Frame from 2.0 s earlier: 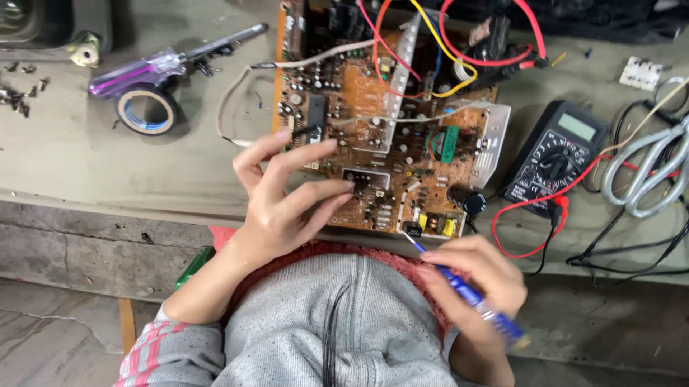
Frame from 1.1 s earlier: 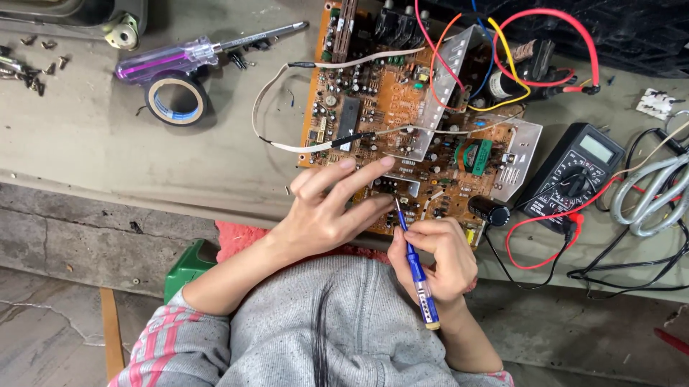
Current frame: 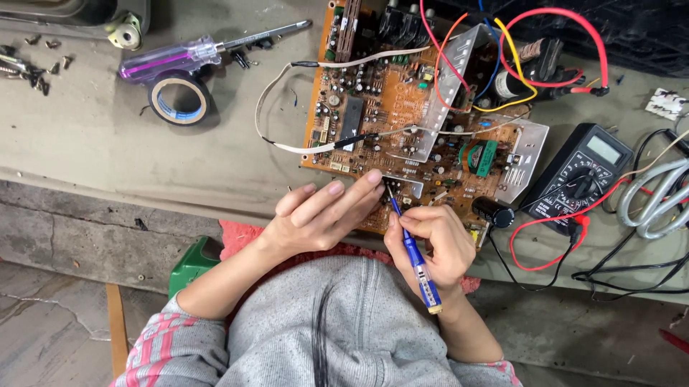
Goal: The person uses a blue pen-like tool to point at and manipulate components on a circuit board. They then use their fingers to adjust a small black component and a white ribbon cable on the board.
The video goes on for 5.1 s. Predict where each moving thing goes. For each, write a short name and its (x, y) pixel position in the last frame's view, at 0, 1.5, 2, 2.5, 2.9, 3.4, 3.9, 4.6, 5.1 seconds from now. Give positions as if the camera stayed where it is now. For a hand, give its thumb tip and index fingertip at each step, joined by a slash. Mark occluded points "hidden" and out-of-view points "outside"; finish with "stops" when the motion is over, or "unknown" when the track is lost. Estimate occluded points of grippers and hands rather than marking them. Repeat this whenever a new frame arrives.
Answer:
blue pen-like tester screwdriver: (416, 256) (422, 255) (443, 272) (465, 235) (533, 196) (566, 172) (533, 175) outside (605, 143)
white ribbon cable: (263, 137) (263, 137) (263, 137) (292, 16) (383, 2) (248, 113) (364, 191) outside (607, 17)
bunch of red, yellow and blue wires: (515, 60) (515, 60) (515, 60) (515, 60) (515, 60) (515, 60) (530, 68) (596, 79) (541, 71)
left hand: (371, 191)/(377, 189) (384, 202)/(388, 197) (367, 205)/(375, 197) (318, 91)/(328, 54) outside (294, 86)/(242, 4) (379, 205)/(449, 41) (497, 95)/(637, 48) (487, 33)/(505, 29)
right hand: (393, 212)/(399, 221) (408, 210)/(410, 222) (424, 223)/(432, 231) (425, 203)/(432, 196) (494, 142)/(505, 134) (512, 136)/(557, 137) (490, 134)/(525, 148) outside (595, 115)/(627, 136)

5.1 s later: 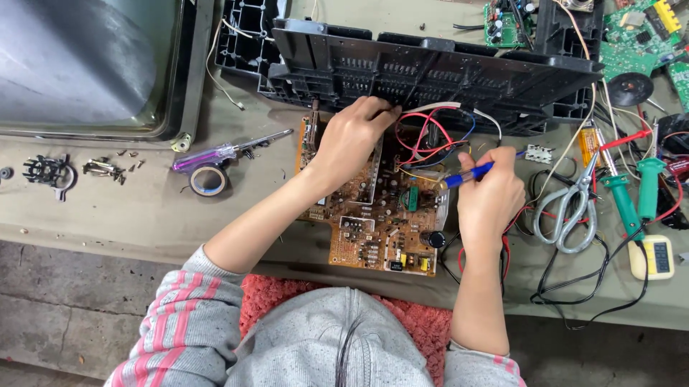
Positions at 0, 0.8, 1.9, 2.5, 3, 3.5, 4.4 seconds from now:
blue pen-like tester screwdriver: (477, 172) (466, 249) (325, 200) (325, 200) (328, 199) (333, 204) (340, 206)
white ribbon cable: (458, 106) (373, 140) stops
brown circuit board: (375, 191) (367, 191) (368, 176) (366, 175) stops
left hand: (383, 119)/(393, 117) (321, 154)/(337, 140) (285, 189)/(281, 184) (280, 186)/(280, 183) (281, 187)/(280, 183) (276, 193)/(274, 185) (281, 194)/(277, 192)
right hand: (466, 157)/(485, 166) (447, 207)/(427, 190) (301, 197)/(302, 189) (301, 195)/(304, 191) (304, 194)/(306, 190) (310, 201)/(310, 197) (317, 205)/(311, 200)

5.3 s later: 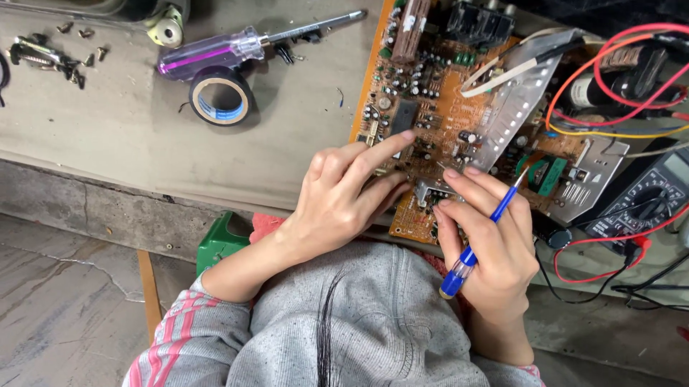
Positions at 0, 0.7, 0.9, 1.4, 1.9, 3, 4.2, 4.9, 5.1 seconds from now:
blue pen-like tester screwdriver: (481, 236) (480, 233) (463, 221) (472, 206) (480, 206) (482, 206) (440, 189) (445, 186) (447, 188)
left hand: (408, 181)/(396, 173) (402, 176)/(399, 161) (409, 157)/(405, 152) (408, 113)/(404, 118) (429, 103)/(455, 76) (414, 151)/(411, 130) (405, 115)/(385, 132) (412, 108)/(393, 129) (414, 115)/(391, 132)
right hand: (440, 208)/(443, 204) (447, 194)/(448, 192) (435, 186)/(435, 186) (439, 169)/(436, 168) (442, 173)/(444, 175) (438, 181)/(447, 173) (402, 176)/(428, 162) stops

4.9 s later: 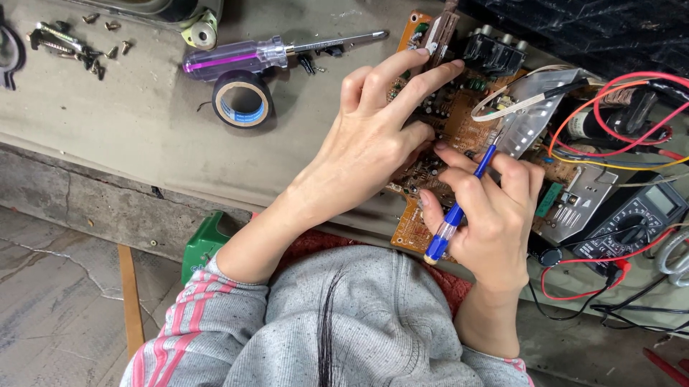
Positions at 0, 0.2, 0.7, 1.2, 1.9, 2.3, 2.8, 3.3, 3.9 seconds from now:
blue pen-like tester screwdriver: (461, 204) (462, 206) (498, 230) (681, 257) (655, 215) stops
left hand: (433, 129)/(413, 147) (435, 136)/(411, 149) (450, 145)/(429, 154) (461, 161)/(449, 158) (440, 169)/(434, 155) (424, 149)/(415, 150) (423, 146)/(417, 148) (415, 139)/(414, 143) (439, 110)/(412, 135)
right hand: (422, 190)/(444, 178) (424, 189)/(445, 179) (462, 208)/(472, 188) (688, 238)/outside (490, 326)/(481, 305) (451, 156)/(455, 143) (449, 157)/(454, 152) (468, 151)/(467, 147) (454, 132)/(464, 126)

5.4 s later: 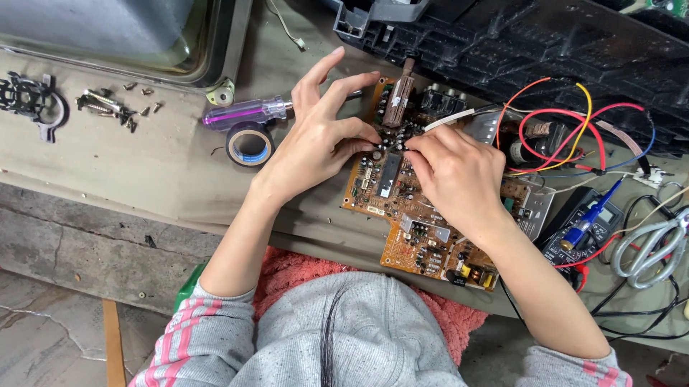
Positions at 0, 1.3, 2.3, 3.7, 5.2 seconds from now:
left hand: (376, 140)/(374, 142) (384, 142)/(375, 137) (367, 161)/(358, 156) (353, 167)/(349, 164) (353, 168)/(357, 162)
right hand: (407, 149)/(411, 145) (408, 148)/(411, 144) (377, 168)/(380, 164) (363, 159)/(368, 158) (367, 157)/(368, 153)

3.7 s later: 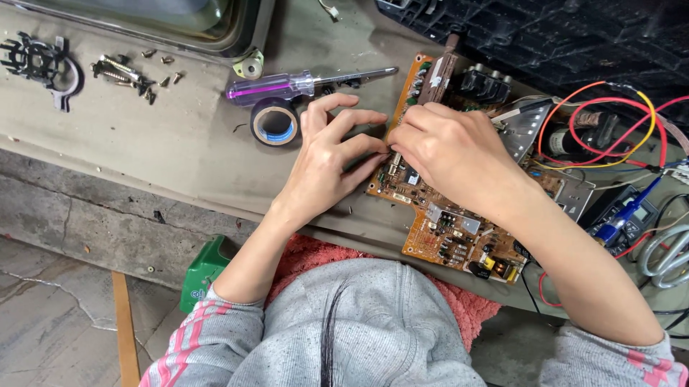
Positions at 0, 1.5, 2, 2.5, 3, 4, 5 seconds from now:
left hand: (387, 152)/(383, 149) (388, 154)/(393, 148) (394, 149)/(397, 144) (399, 145)/(398, 142) (407, 162)/(407, 157) (414, 162)/(413, 161) (426, 169)/(423, 155)
right hand: (397, 144)/(403, 143) (402, 143)/(404, 138) (410, 139)/(425, 145) (415, 142)/(421, 146) (433, 152)/(434, 146) (423, 148)/(427, 145) (434, 155)/(441, 159)

